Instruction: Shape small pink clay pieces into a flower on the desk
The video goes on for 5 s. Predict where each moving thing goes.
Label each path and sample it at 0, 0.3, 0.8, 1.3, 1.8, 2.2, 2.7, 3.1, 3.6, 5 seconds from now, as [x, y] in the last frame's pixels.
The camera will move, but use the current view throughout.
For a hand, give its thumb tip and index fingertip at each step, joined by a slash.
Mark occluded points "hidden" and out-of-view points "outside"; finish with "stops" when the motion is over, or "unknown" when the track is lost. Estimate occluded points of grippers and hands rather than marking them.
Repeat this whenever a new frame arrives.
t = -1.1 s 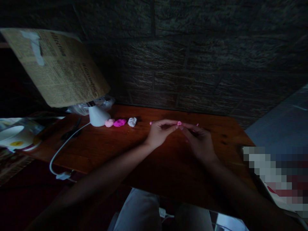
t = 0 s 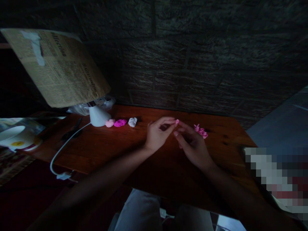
pink clay flower with stem: [177, 121] [182, 124] stops
left hand: [177, 125]/[177, 122] [180, 128]/[180, 122] [181, 127]/[182, 123] [181, 127]/[182, 125] stops
right hand: [175, 133]/[174, 121] [182, 127]/[179, 124] [183, 127]/[180, 124] [182, 128]/[178, 124] [181, 127]/[179, 126] stops

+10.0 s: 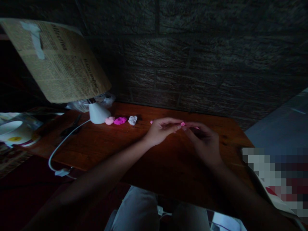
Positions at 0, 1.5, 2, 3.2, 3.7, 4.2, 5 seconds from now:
pink clay flower with stem: [183, 124] [182, 123] [183, 125] [174, 140] stops
small pink clay lump: [152, 122] [152, 122] [152, 122] [175, 129] stops
left hand: [182, 128]/[183, 123] [182, 127]/[184, 123] [181, 128]/[184, 122] [178, 133]/[178, 130] [177, 132]/[180, 129] [178, 133]/[182, 130] [177, 131]/[178, 131]
right hand: [183, 129]/[183, 125] [182, 129]/[182, 126] [182, 129]/[181, 126] [179, 132]/[176, 127] [179, 132]/[176, 131] [179, 131]/[175, 131] [178, 130]/[177, 129]

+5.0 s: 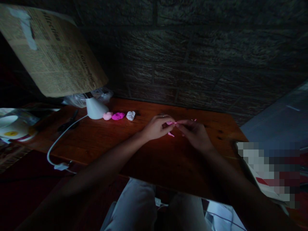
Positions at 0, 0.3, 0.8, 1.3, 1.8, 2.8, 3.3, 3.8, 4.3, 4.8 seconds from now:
small pink clay lump: [170, 123] [170, 124] [161, 119] [160, 122] hidden hidden hidden hidden hidden hidden
tiny pink clay petal: hidden [177, 124] [180, 120] [180, 121] [179, 121] [179, 122] [176, 120] [173, 118] [174, 121] [175, 126]
left hand: [174, 126]/[175, 126] [175, 126]/[175, 128] [162, 120]/[163, 122] [162, 123]/[162, 124] [168, 118]/[170, 116] [179, 128]/[179, 123] [174, 121]/[177, 120] [173, 118]/[171, 121] [174, 121]/[172, 122] [177, 128]/[174, 128]
right hand: [175, 125]/[174, 124] [175, 127]/[174, 128] [180, 121]/[177, 118] [178, 122]/[177, 119] [178, 123]/[176, 120] [177, 122]/[178, 129] [177, 122]/[175, 126] [178, 122]/[175, 123] [178, 122]/[176, 123] [176, 126]/[175, 127]

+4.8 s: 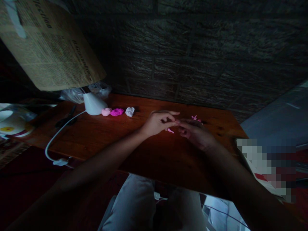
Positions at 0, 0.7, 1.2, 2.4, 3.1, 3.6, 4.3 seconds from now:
left hand: [178, 124]/[174, 124] [176, 123]/[177, 121] [177, 125]/[178, 120] [178, 125]/[177, 119] [177, 121]/[178, 118] [177, 120]/[176, 119] [175, 123]/[174, 124]

